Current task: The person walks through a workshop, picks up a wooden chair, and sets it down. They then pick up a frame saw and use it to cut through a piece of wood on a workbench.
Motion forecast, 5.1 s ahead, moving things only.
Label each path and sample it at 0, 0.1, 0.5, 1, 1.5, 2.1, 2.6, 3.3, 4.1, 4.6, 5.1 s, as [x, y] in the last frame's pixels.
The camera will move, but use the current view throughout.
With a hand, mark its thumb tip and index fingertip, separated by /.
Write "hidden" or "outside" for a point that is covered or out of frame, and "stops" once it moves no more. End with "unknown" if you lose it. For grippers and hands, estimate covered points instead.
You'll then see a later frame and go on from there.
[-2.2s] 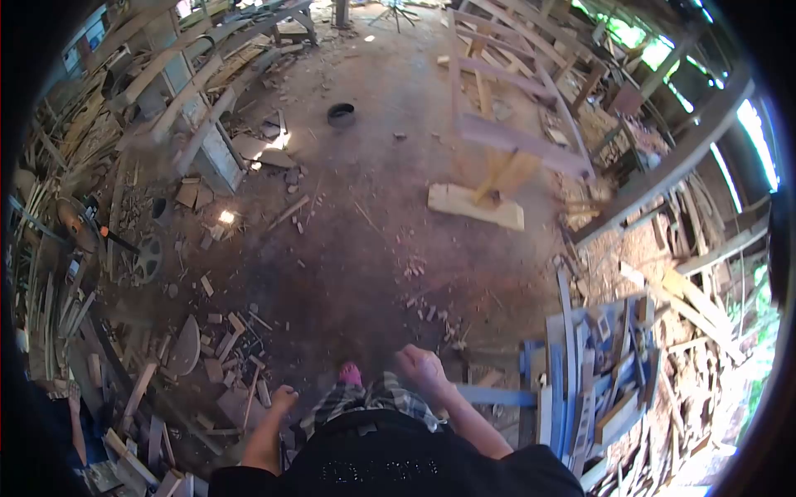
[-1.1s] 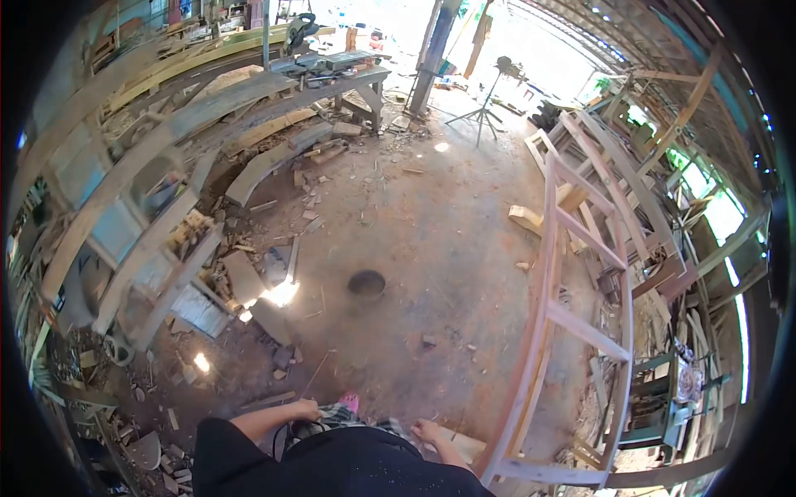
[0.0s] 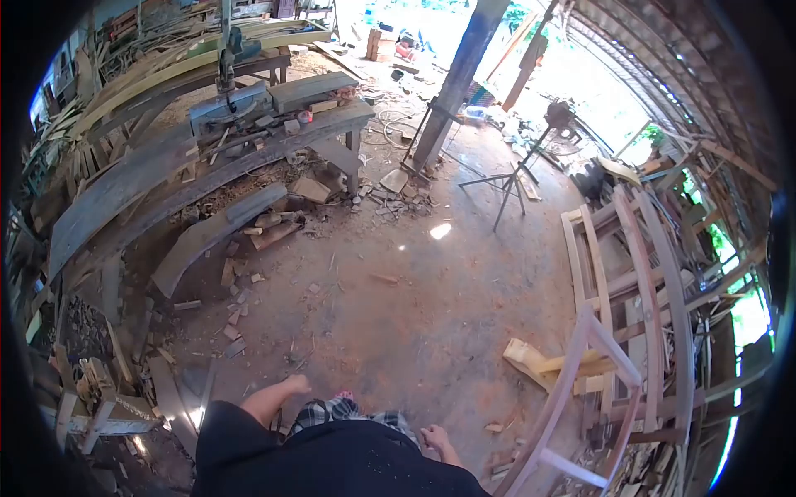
wooden frame saw: [423, 134] [423, 134] [423, 134] [423, 134] [423, 134] [423, 135] [421, 150] [385, 236] [346, 453] outside outside
left hand: [311, 392]/[304, 390] [329, 359]/[323, 357] [387, 270]/[383, 272] [388, 227]/[383, 231] [395, 186]/[390, 189] [426, 180]/[420, 187] [441, 202]/[436, 208] [469, 278]/[464, 282] [399, 473]/[388, 489] outside outside
right hand: [422, 428]/[424, 435] [433, 409]/[436, 416] [484, 337]/[490, 341] [475, 194]/[481, 199] [465, 137]/[466, 139] [446, 119]/[449, 118] [443, 137]/[441, 135] [429, 203]/[420, 201] [376, 454]/[363, 458] unknown

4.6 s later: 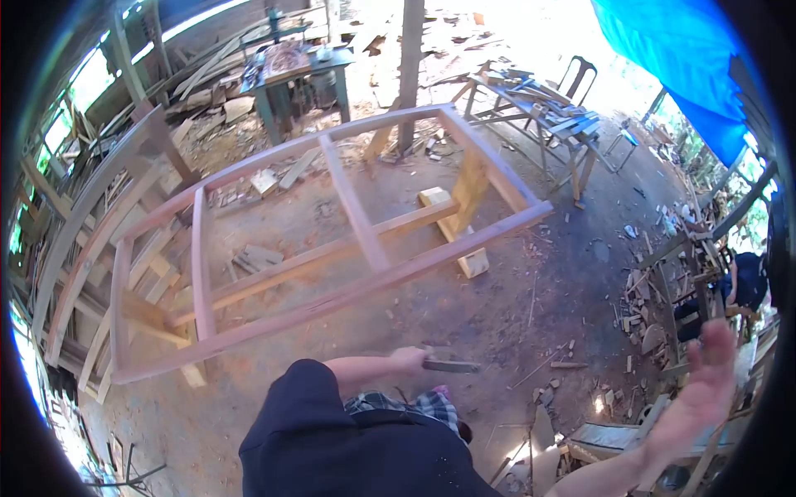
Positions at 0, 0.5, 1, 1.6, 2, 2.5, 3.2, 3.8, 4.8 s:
wooden frame saw: [445, 365] [455, 291] [559, 257] [633, 216] [653, 227] [649, 216] [625, 159] [603, 128] [595, 124]
left hand: [422, 374]/[427, 366] [474, 290]/[466, 289] [582, 232]/[576, 232] [648, 197]/[645, 196] [637, 168]/[635, 170] [623, 157]/[619, 159] [622, 121]/[621, 123] [613, 114]/[612, 115] [603, 84]/[601, 82]
right hand: [718, 394]/[715, 333] [685, 201]/[678, 190] [631, 255]/[628, 260] [645, 194]/[644, 199] [660, 198]/[660, 199] [656, 184]/[656, 188] [637, 138]/[637, 140] [615, 116]/[615, 117] [607, 107]/[606, 109]

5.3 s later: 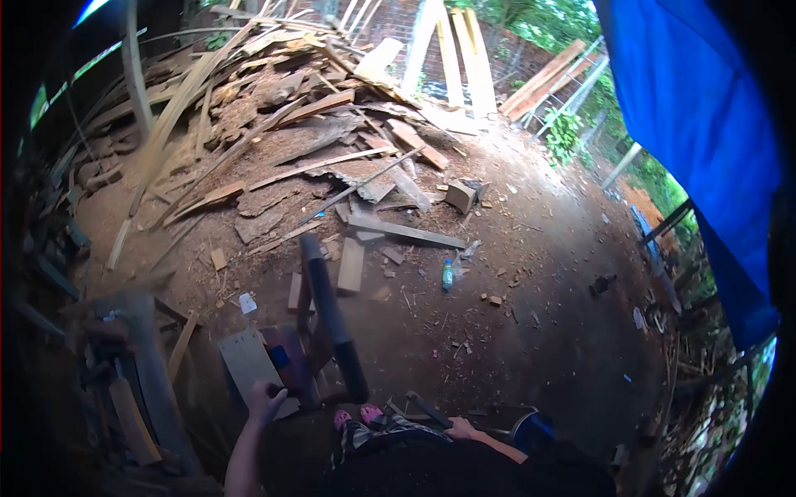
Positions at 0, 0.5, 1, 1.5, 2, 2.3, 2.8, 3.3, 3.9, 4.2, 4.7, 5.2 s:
wooden frame saw: [420, 411] [428, 422] [407, 434] [345, 456] [284, 496] [238, 479] [153, 454] [107, 404] [66, 406] [68, 395] [95, 380] [81, 350]
left hand: [286, 395]/[276, 388] [308, 386]/[306, 386] [326, 420]/[319, 415] [340, 479]/[345, 483] [234, 482]/[248, 471] [219, 492]/[225, 485] outside outside outside [190, 483]/[191, 487] [126, 406]/[107, 412] [130, 406]/[107, 410]
right hand: [440, 432]/[443, 424] [452, 436]/[454, 432] [437, 441]/[437, 432] [384, 464]/[388, 456] outside [374, 471]/[373, 463] [280, 483]/[271, 470] [211, 469]/[211, 458] [138, 434]/[144, 426] [125, 400]/[129, 395] [137, 367]/[138, 363] [146, 359]/[145, 355]

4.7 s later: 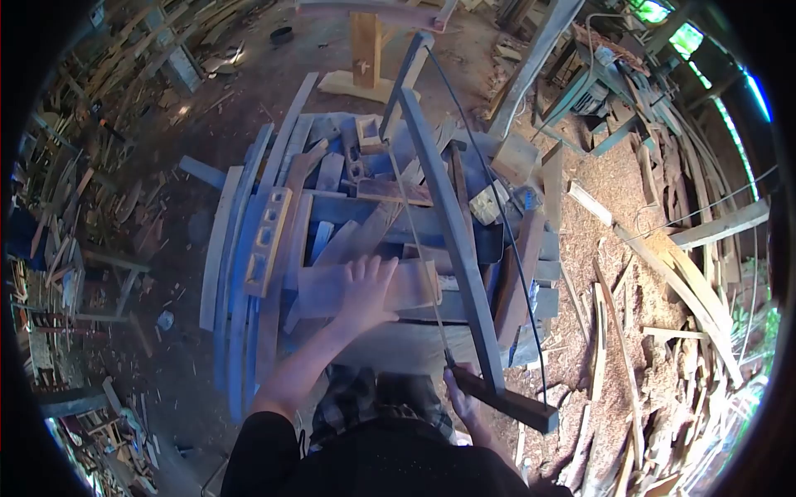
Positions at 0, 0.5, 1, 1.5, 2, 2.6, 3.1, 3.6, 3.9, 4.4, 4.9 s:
wooden frame saw: [455, 230] [509, 234] [525, 292] [527, 294] [543, 287] [485, 287] [494, 287] [521, 325] [514, 309] [479, 325] [468, 309]
short wide light-brown wooden plank: [369, 287] [369, 285] [371, 290] [380, 304] [376, 287] [377, 287] [377, 294] stops
left hand: [396, 313]/[393, 261] [396, 314]/[396, 264] [395, 327]/[399, 278] [400, 339]/[406, 291] [399, 320]/[407, 271] [435, 288]/[423, 267] [422, 309]/[417, 290] [429, 372]/[444, 366] [433, 370]/[434, 360] [500, 374]/[488, 373] [499, 400]/[486, 401]
right hand: [446, 374]/[453, 370] [452, 388]/[459, 382] [448, 422]/[453, 417] [452, 426]/[456, 421] [455, 419]/[461, 412] [441, 400]/[447, 396] [435, 411]/[441, 404] [430, 422]/[441, 414] [430, 421]/[441, 414] [437, 424]/[450, 418] [458, 412]/[464, 412]

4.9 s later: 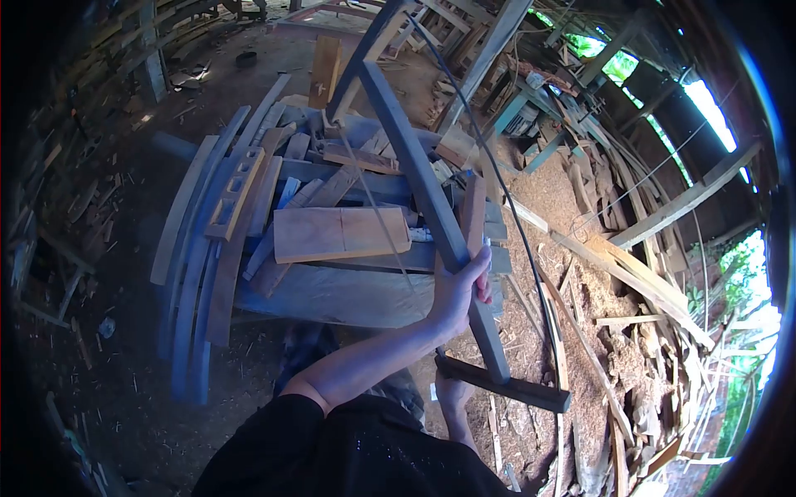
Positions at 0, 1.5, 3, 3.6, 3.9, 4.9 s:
wooden frame saw: [435, 211] [524, 219] [455, 196] [429, 198] [418, 209] [416, 210]
left hand: [489, 253]/[476, 266] [533, 301]/[522, 294] [491, 219]/[474, 226] [459, 216]/[446, 218] [445, 231]/[435, 232] [439, 226]/[431, 231]
right hand: [437, 363]/[443, 363] [418, 389]/[426, 366] [454, 341]/[440, 353] [429, 331]/[417, 340] [397, 343]/[395, 346] [393, 341]/[399, 343]

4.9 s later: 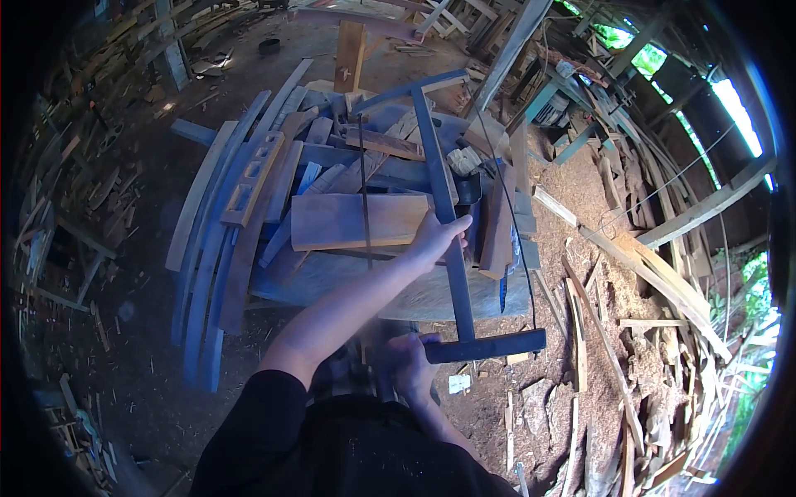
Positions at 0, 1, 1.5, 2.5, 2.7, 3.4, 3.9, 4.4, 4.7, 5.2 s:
wooden frame saw: [442, 199] [441, 206] [444, 216] [442, 219] [445, 229] [441, 218] [440, 219] [441, 221] [443, 222] [443, 215]
left hand: [465, 217]/[456, 222] [354, 203]/[345, 190] stops
right hand: [412, 337]/[418, 339] [408, 321]/[417, 325] [409, 332]/[418, 336] [408, 328]/[415, 332] [412, 341]/[420, 345] [407, 320]/[413, 323] [407, 321]/[412, 323] [408, 322]/[413, 326] [408, 321]/[414, 324] [408, 314]/[414, 319]

